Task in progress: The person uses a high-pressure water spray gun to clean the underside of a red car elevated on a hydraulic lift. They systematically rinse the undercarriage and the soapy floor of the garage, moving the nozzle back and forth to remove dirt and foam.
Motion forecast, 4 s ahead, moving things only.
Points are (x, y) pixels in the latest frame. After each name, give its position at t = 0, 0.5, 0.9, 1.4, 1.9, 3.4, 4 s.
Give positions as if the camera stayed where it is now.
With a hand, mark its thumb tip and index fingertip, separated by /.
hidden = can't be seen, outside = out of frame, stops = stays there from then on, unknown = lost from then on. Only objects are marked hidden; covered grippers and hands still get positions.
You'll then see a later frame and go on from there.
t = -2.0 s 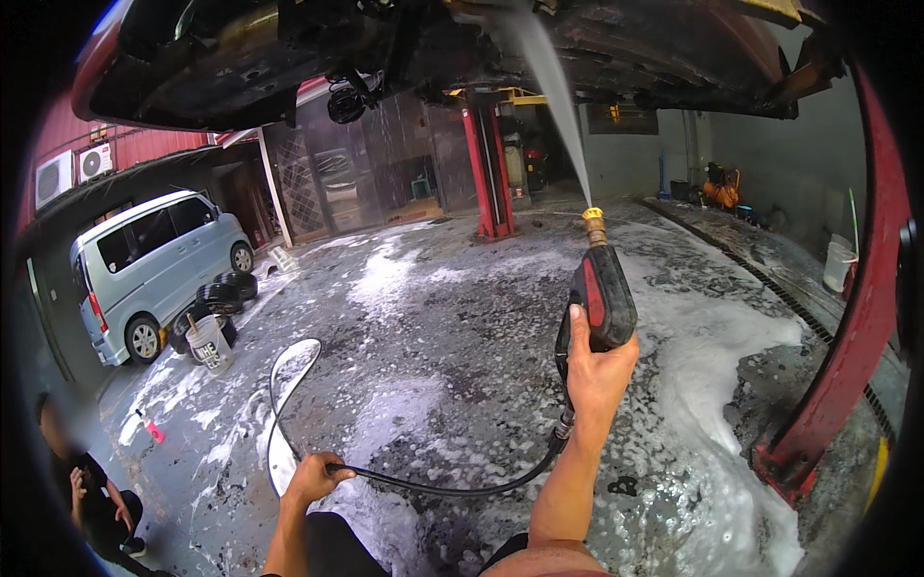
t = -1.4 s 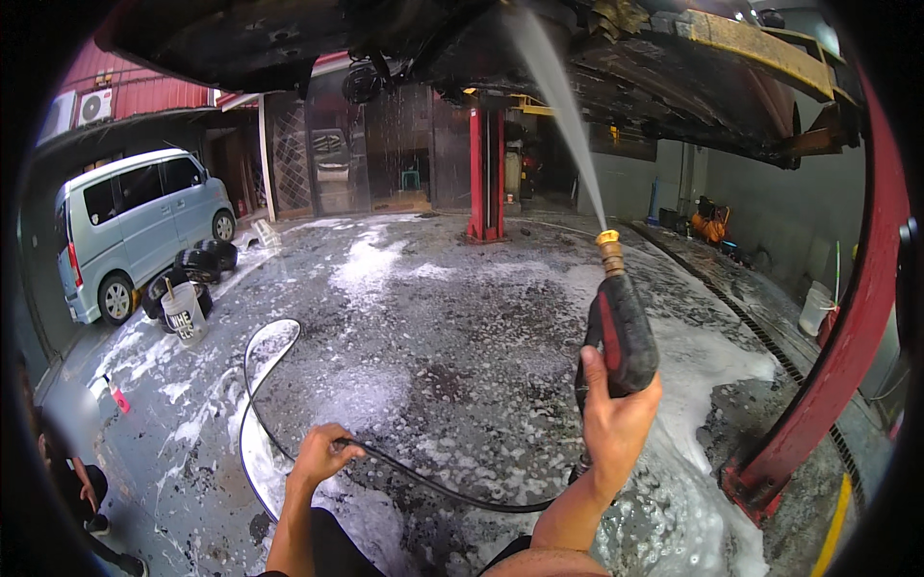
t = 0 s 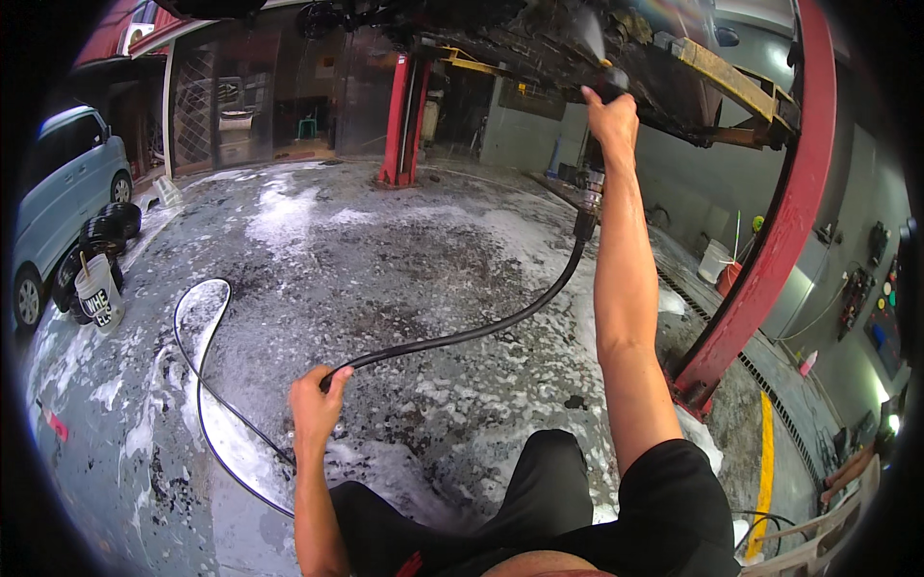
black and red spray gun: (608, 89) (665, 153) (698, 164) (713, 176) (662, 164) (697, 251) (679, 244)
black pressure hose: (368, 359) (429, 365) (504, 348) (531, 323) (461, 339) (468, 357) (465, 387)
left hand: (348, 369)/(333, 384) (423, 376)/(397, 387) (502, 359)/(477, 369) (526, 332)/(503, 341) (450, 343)/(429, 349) (446, 363)/(428, 366) (461, 392)/(439, 389)
right hand: (582, 89)/(612, 103) (657, 149)/(656, 161) (688, 162)/(688, 171) (701, 171)/(702, 179) (655, 162)/(660, 176) (695, 240)/(693, 250) (674, 243)/(672, 250)

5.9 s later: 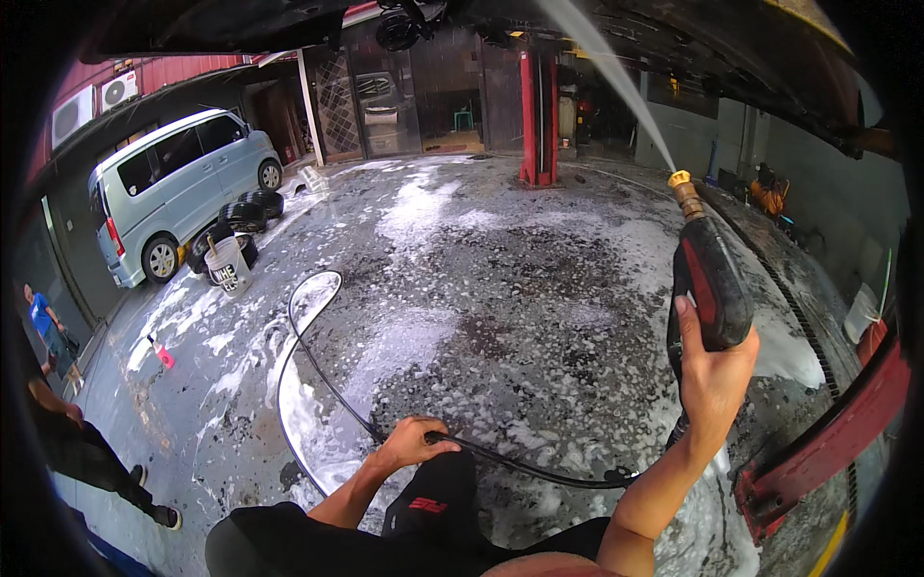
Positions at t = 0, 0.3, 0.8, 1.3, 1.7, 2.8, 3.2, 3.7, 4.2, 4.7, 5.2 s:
black and red spray gun: (710, 288) (702, 269) (693, 263) (672, 263) (677, 260) (689, 264) (707, 274) (675, 254) (733, 276) (758, 305) (771, 335)
black pressure hose: (471, 449) (487, 447) (466, 440) (439, 439) (434, 441) (433, 436) (438, 438) (442, 442) (442, 435) (451, 435) (456, 442)
left hand: (456, 449)/(445, 434) (462, 449)/(449, 433) (450, 445)/(433, 431) (422, 442)/(406, 433) (414, 446)/(397, 440) (414, 442)/(398, 437) (414, 442)/(400, 437) (412, 440)/(401, 437) (412, 439)/(399, 437) (422, 438)/(409, 435) (433, 447)/(419, 437)
right hand: (684, 301)/(702, 285) (682, 291)/(699, 286) (674, 265)/(687, 293) (658, 264)/(660, 278) (659, 259)/(660, 269) (671, 260)/(673, 272) (692, 265)/(689, 277) (654, 258)/(662, 267) (717, 266)/(714, 280) (750, 291)/(745, 302) (765, 320)/(761, 331)

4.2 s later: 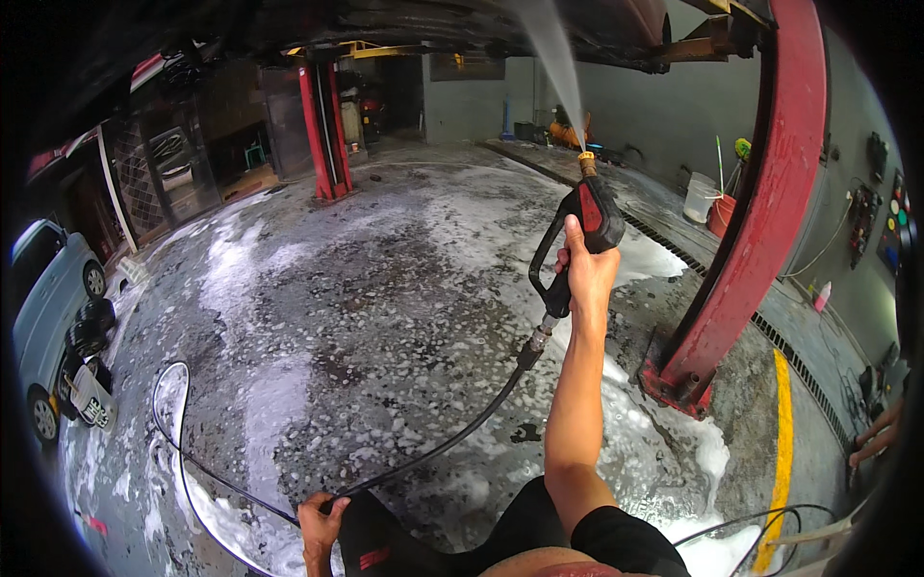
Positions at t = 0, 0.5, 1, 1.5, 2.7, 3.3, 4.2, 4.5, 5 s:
black and red spray gun: (589, 221) (619, 237) (640, 257) (597, 235) (500, 226) (486, 245) (482, 247) (485, 247) (492, 242)
black pressure hose: (370, 482) (378, 478) (387, 482) (384, 491) (371, 477) (387, 483) (393, 472) stops
left hand: (345, 499)/(333, 503) (354, 495)/(341, 497) (369, 498)/(351, 495) (371, 505)/(354, 502) (364, 492)/(345, 491) (379, 498)/(361, 498) (381, 487)/(360, 493) stops
right hand: (570, 217)/(570, 231) (607, 227)/(605, 239) (630, 246)/(629, 257) (581, 232)/(583, 240) (484, 230)/(490, 240) (475, 253)/(477, 257) (467, 232)/(465, 233) stops

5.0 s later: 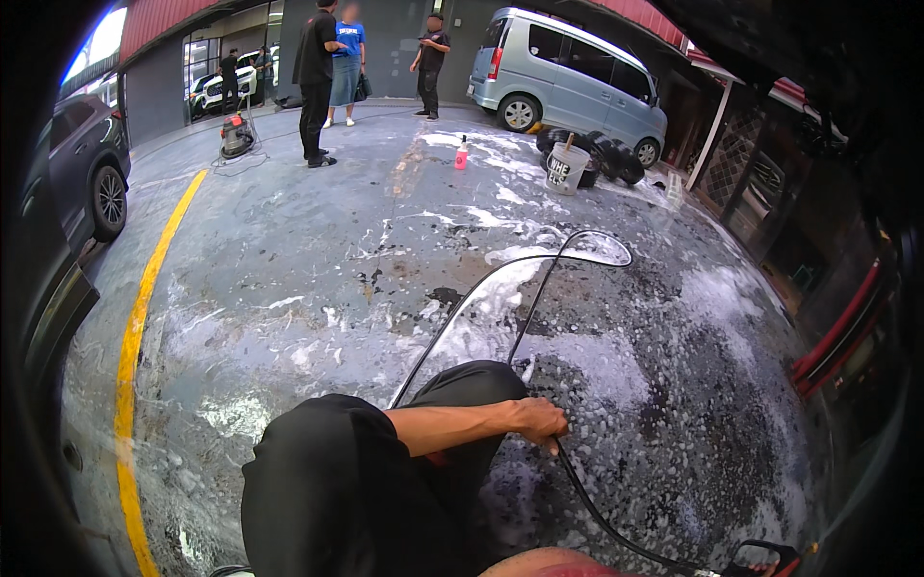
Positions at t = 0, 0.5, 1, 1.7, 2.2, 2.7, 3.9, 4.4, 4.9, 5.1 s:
black and red spray gun: (772, 561) (773, 564) (772, 569) (779, 567) (790, 546) hidden hidden hidden hidden hidden
black pressure hose: (569, 470) (572, 466) (572, 460) (576, 460) (547, 453) (575, 458) (646, 519) (654, 539) (649, 541) (644, 539)
left hand: (552, 456)/(547, 435) (554, 453)/(549, 433) (554, 448)/(546, 428) (557, 448)/(548, 429) (535, 445)/(531, 425) (559, 447)/(555, 428) (630, 508)/(627, 487) (637, 527)/(635, 506) stops
right hand: (792, 524)/(791, 528) (787, 540)/(786, 546) (778, 557)/(776, 565) (780, 563)/(777, 573) (784, 538)/(778, 546) (792, 567)/(790, 570) unknown

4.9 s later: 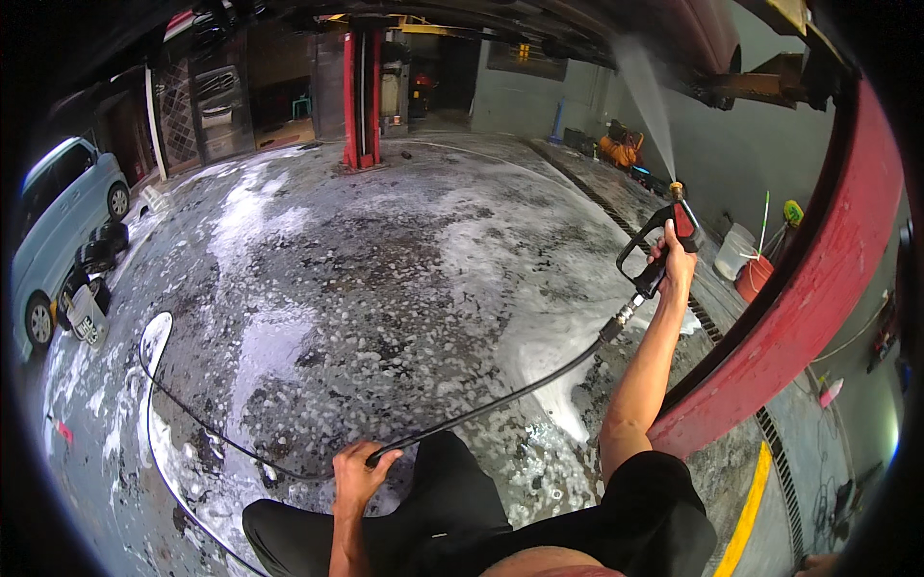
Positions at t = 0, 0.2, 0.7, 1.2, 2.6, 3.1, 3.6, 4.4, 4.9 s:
black and red spray gun: (674, 231) (653, 216) (517, 174) (385, 154) (353, 76) (312, 96) (359, 118) (431, 150) (468, 175)
black pressure hose: (414, 437) (411, 440) (380, 442) (352, 449) (356, 446) (349, 437) (362, 439) (361, 450) (363, 453)
left hand: (399, 453)/(381, 449) (398, 455)/(379, 450) (361, 455)/(348, 459) (336, 462)/(326, 470) (345, 460)/(334, 458) (341, 455)/(334, 460) (351, 459)/(343, 467) stops
right hand: (668, 219)/(667, 232) (643, 208)/(644, 220) (492, 189)/(520, 175) (364, 180)/(403, 146) (322, 110)/(363, 90) (293, 117)/(324, 103) (343, 134)/(366, 118) (418, 173)/(424, 178) (451, 187)/(460, 200)

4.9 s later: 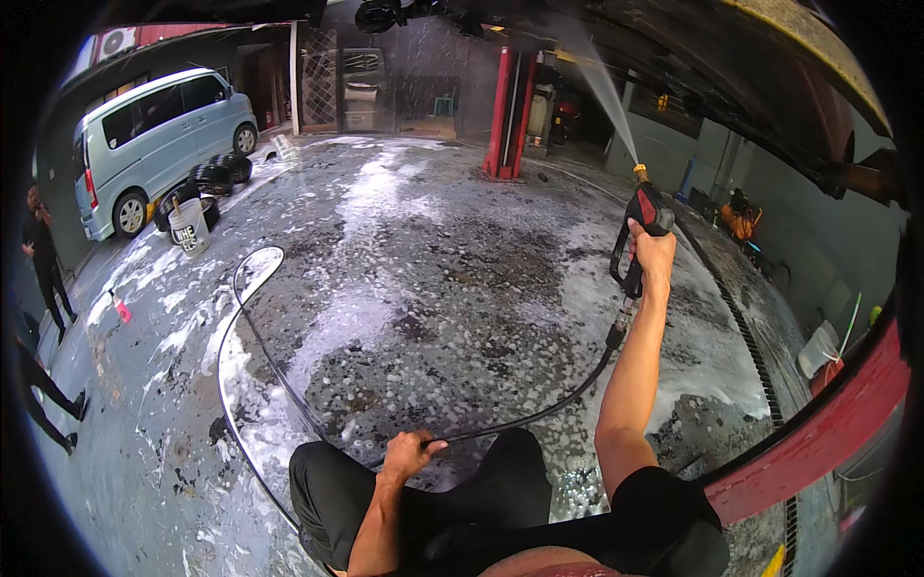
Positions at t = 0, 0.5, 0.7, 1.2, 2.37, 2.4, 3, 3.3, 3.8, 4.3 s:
black and red spray gun: (647, 213) (670, 235) (688, 248) (729, 286) (771, 335) (769, 332) (737, 298) (707, 264) (699, 264) (745, 284)
black pressure hose: (462, 437) (457, 429) (456, 427) (460, 426) (480, 441) (480, 441) (473, 432) (464, 428) (439, 411) (408, 385)
left hand: (447, 444)/(429, 444) (441, 440)/(423, 439) (440, 437)/(422, 437) (440, 433)/(422, 431) (463, 448)/(448, 439) (463, 449)/(448, 440) (455, 438)/(438, 433) (445, 433)/(429, 428) (419, 416)/(405, 411) (384, 383)/(370, 375)
right hand: (630, 220)/(635, 234) (654, 231)/(655, 245) (673, 240)/(672, 255) (718, 273)/(713, 288) (773, 320)/(769, 330) (771, 318)/(767, 329) (727, 292)/(729, 302) (694, 259)/(696, 276) (688, 256)/(689, 270) (730, 281)/(731, 289)

